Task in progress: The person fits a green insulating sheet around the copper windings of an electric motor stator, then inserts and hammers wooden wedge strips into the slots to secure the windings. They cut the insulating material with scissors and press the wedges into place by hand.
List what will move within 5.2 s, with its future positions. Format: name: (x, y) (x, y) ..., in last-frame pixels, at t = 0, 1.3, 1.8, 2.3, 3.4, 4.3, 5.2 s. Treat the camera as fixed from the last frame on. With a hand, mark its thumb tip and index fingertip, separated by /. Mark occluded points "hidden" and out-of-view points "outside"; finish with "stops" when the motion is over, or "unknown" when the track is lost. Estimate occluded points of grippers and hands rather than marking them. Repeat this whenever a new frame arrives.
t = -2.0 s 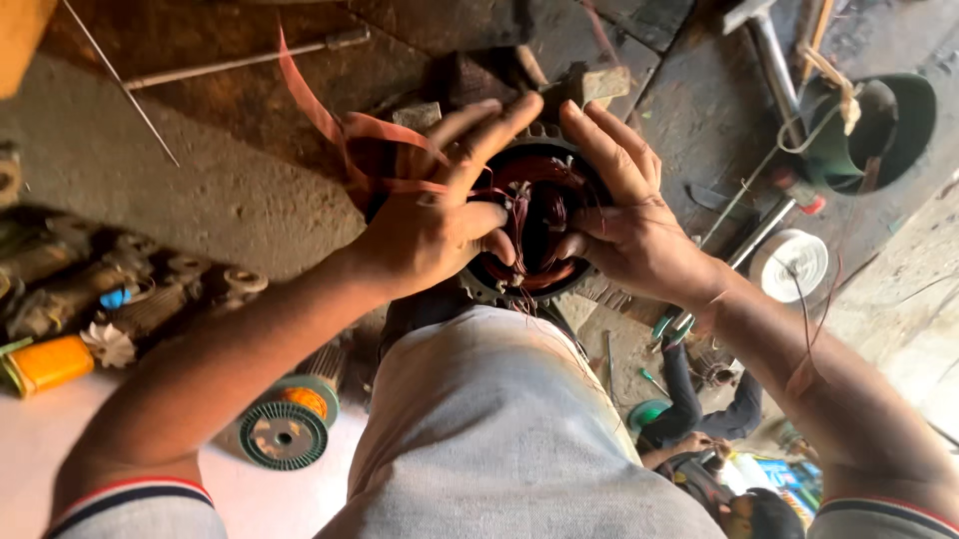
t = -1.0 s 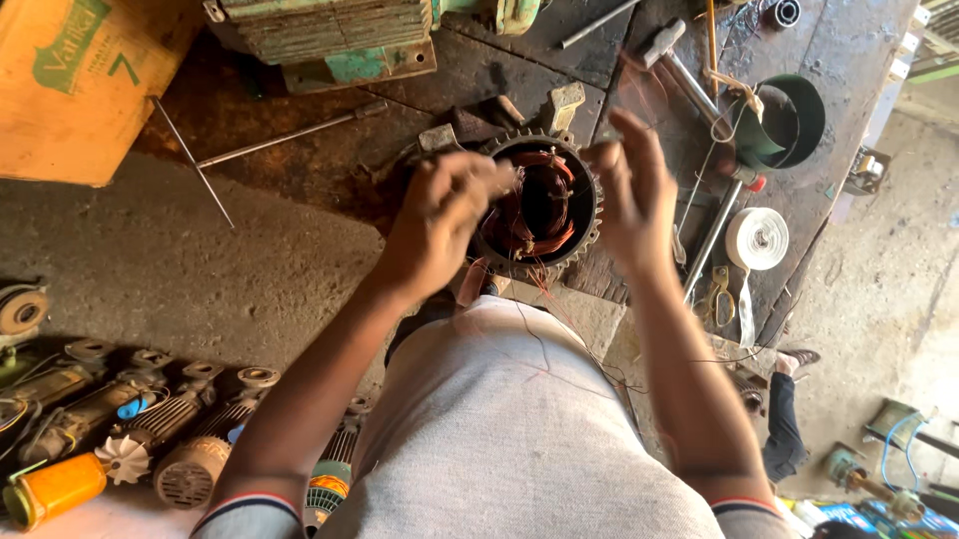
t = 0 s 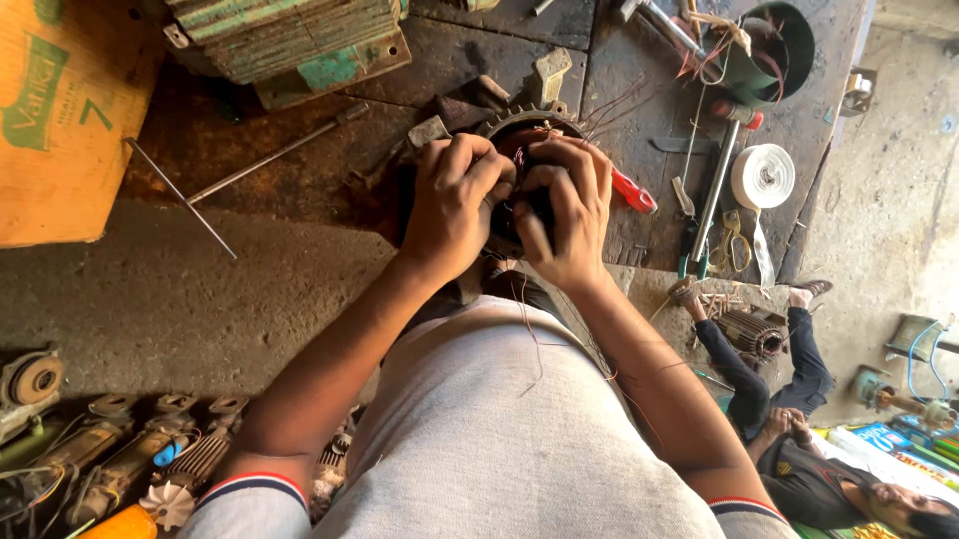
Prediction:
long green insulating sheet: (767, 52) (767, 52) (767, 52) (770, 56) (661, 141) (697, 120) (782, 220)
white cloth tie strip: (731, 33) (731, 33) (731, 33) (731, 33) (619, 114) (602, 36) (564, 150)
left hand: (488, 184)/(505, 173) (715, 62)/(682, 52) outside (566, 251)/(521, 229) (559, 233)/(554, 227) (657, 252)/(665, 219) (738, 243)/(731, 222)
right hand: (518, 205)/(530, 179) (568, 171)/(612, 115) (667, 141)/(690, 102) (773, 103)/(778, 73) (625, 227)/(624, 213) (688, 249)/(698, 250) (822, 232)/(813, 204)

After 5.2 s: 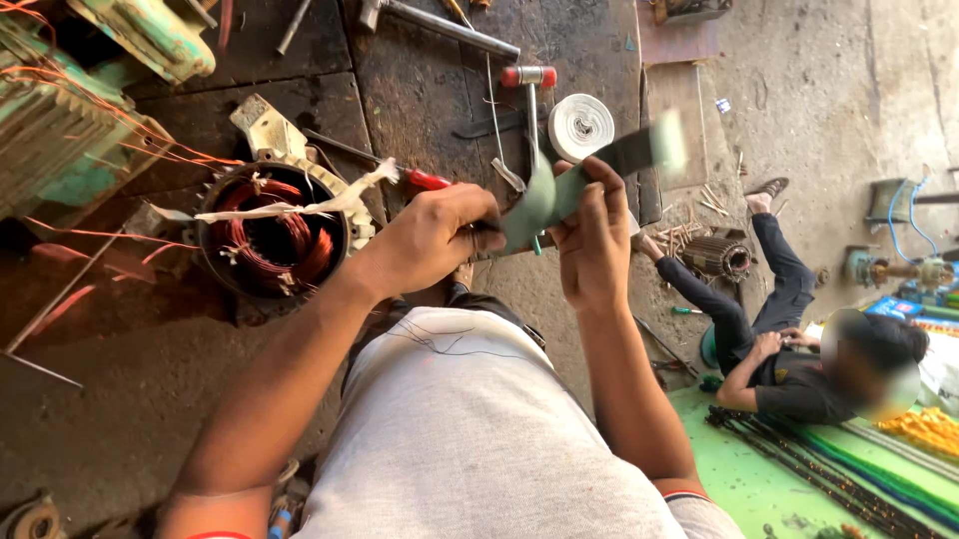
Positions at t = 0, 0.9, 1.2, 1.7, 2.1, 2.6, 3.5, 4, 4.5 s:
long green insulating sheet: (562, 192) (579, 163) (569, 165) (534, 172) (467, 142) (489, 120) (489, 124) (496, 125) (504, 127)
short green insulating strip: hidden hidden hidden hidden hidden hidden hidden (494, 181) (516, 177)
short green insulating strip: hidden hidden hidden hidden hidden hidden hidden (494, 181) (516, 177)
brass-handled scissors: hidden hidden hidden hidden (575, 193) (590, 219) (524, 180) (561, 150) (571, 211)
left hand: (498, 241)/(487, 220) (477, 168)/(459, 143) (469, 157)/(466, 141) (505, 170)/(510, 190) (446, 139)/(468, 155) (466, 116)/(489, 128) (486, 108)/(506, 129) (492, 144)/(515, 128) (522, 165)/(515, 157)
right hand: (595, 194)/(588, 164) (575, 178)/(602, 120) (577, 163)/(575, 134) (551, 172)/(556, 132) (572, 220)/(581, 200) (589, 253)/(585, 257) (529, 219)/(526, 235) (539, 221)/(536, 217) (598, 288)/(557, 267)

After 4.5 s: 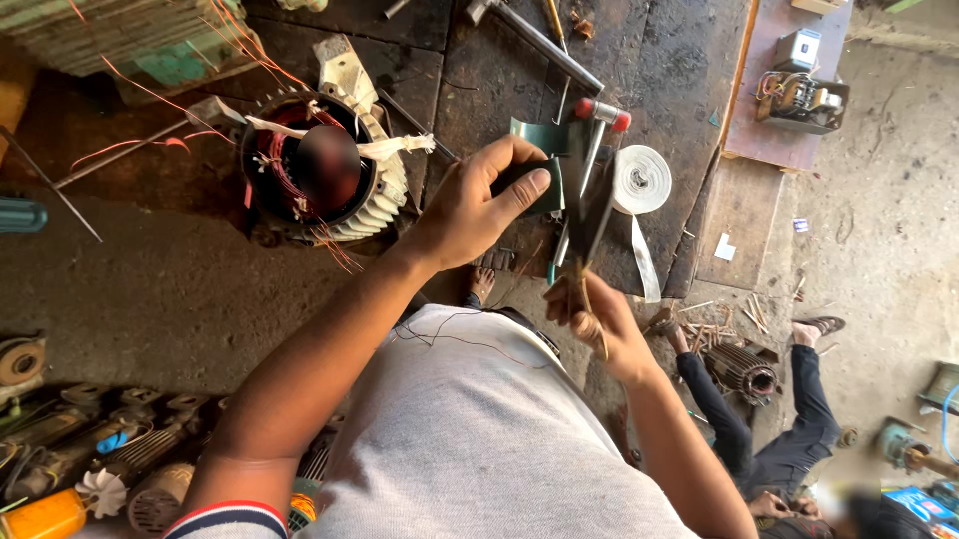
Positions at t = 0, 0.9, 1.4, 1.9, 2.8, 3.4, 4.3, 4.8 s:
short green insulating strip: (536, 186) (546, 208) (541, 187) (529, 235) (498, 252) (516, 248) (544, 241) (515, 260)
short green insulating strip: (536, 186) (546, 208) (541, 187) (526, 240) (495, 257) (513, 251) (541, 243) (512, 263)
brass-handled scissors: (587, 247) (581, 245) (595, 232) (583, 206) (580, 249) (613, 213) (576, 244) (590, 257)
left hand: (544, 174)/(544, 168) (565, 203)/(557, 193) (550, 172)/(546, 167) (546, 183)/(552, 187) (548, 209)/(550, 207) (596, 241)/(586, 242) (566, 197)/(564, 196) (571, 216)/(569, 215)
right hand: (579, 325)/(553, 295) (558, 316)/(559, 304) (556, 293)/(552, 277) (537, 272)/(541, 266) (568, 323)/(595, 316) (601, 286)/(572, 278) (544, 311)/(566, 288) (565, 323)/(589, 319)

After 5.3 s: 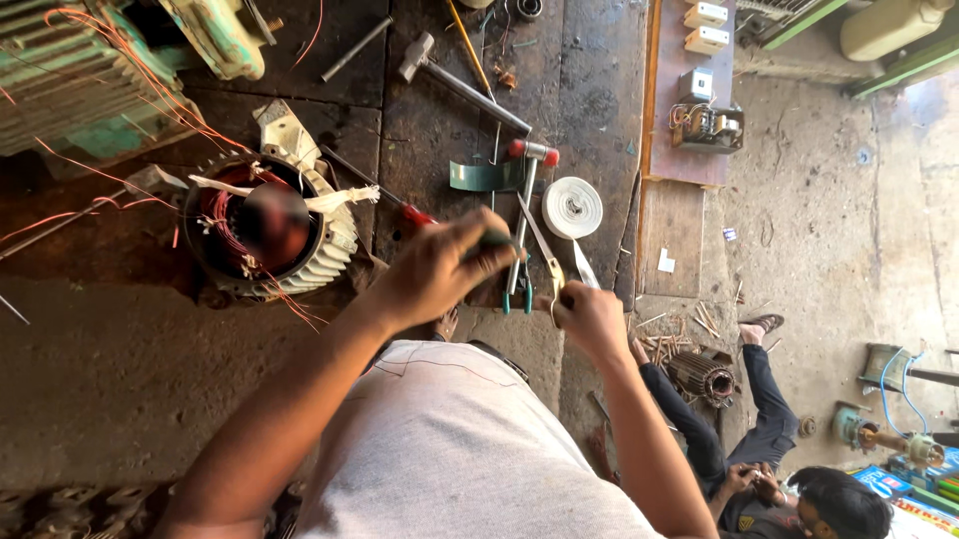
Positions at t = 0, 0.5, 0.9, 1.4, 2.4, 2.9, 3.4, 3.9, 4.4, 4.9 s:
short green insulating strip: (494, 240) (414, 308) (340, 228) (258, 214) (312, 218) (184, 246) (199, 250) (189, 265) hidden hidden
short green insulating strip: (494, 240) (412, 310) (143, 338) (104, 312) (47, 308) (111, 282) (165, 266) (167, 283) (183, 285) (184, 282)
left hand: (514, 257)/(509, 245) (457, 317)/(440, 295) (148, 287)/(152, 278) (129, 269)/(126, 262) (81, 280)/(82, 272) (132, 268)/(121, 244) (155, 244)/(170, 234) (163, 260)/(170, 248) (173, 266)/(183, 248) (181, 260)/(186, 249)
right hand: (542, 301)/(562, 307) (461, 296)/(452, 268) (365, 238)/(356, 229) (282, 231)/(287, 222) (331, 231)/(321, 219) (266, 250)/(228, 237) (249, 255)/(213, 238) (227, 271)/(198, 254) (251, 241)/(217, 233) (286, 238)/(244, 235)

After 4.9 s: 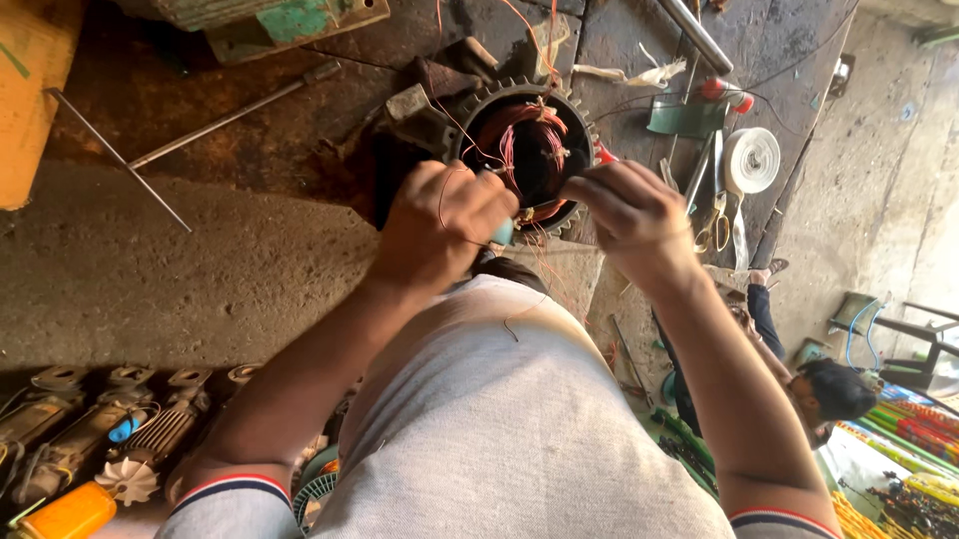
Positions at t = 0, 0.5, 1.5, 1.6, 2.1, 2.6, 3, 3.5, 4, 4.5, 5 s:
short green insulating strip: (502, 232) (501, 246) (518, 247) (519, 256) (494, 274) (705, 184) (735, 99) (577, 108) (552, 117) (539, 121) (550, 119)
left hand: (497, 207)/(509, 197) (491, 223)/(507, 196) (514, 221)/(526, 189) (509, 228)/(532, 194) (527, 259)/(548, 231) (585, 202)/(541, 126) (655, 204)/(654, 134) (554, 175)/(572, 142) (524, 127)/(527, 116) (520, 146)/(515, 135) (514, 135)/(522, 118)
right hand: (598, 193)/(566, 187) (584, 202)/(569, 186) (587, 196)/(579, 171) (584, 217)/(567, 186) (552, 255)/(556, 204) (705, 191)/(707, 173) (733, 113)/(731, 103) (589, 117)/(593, 98) (585, 115)/(577, 104) (565, 117)/(557, 105) (574, 121)/(563, 109)

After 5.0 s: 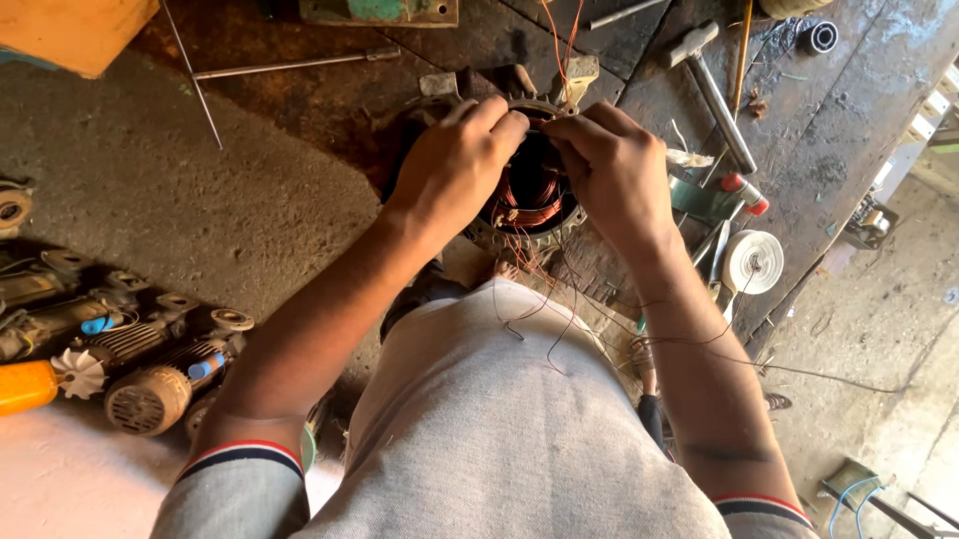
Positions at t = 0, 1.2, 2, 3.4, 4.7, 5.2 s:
left hand: (501, 138)/(512, 126) (515, 125)/(496, 80) (498, 135)/(485, 135) (507, 127)/(493, 125) (272, 91)/(319, 139) (487, 263)/(482, 246)
right hand: (555, 139)/(545, 124) (533, 130)/(555, 105) (574, 162)/(571, 141) (566, 143)/(572, 161) (674, 268)/(696, 233) (687, 262)/(696, 259)

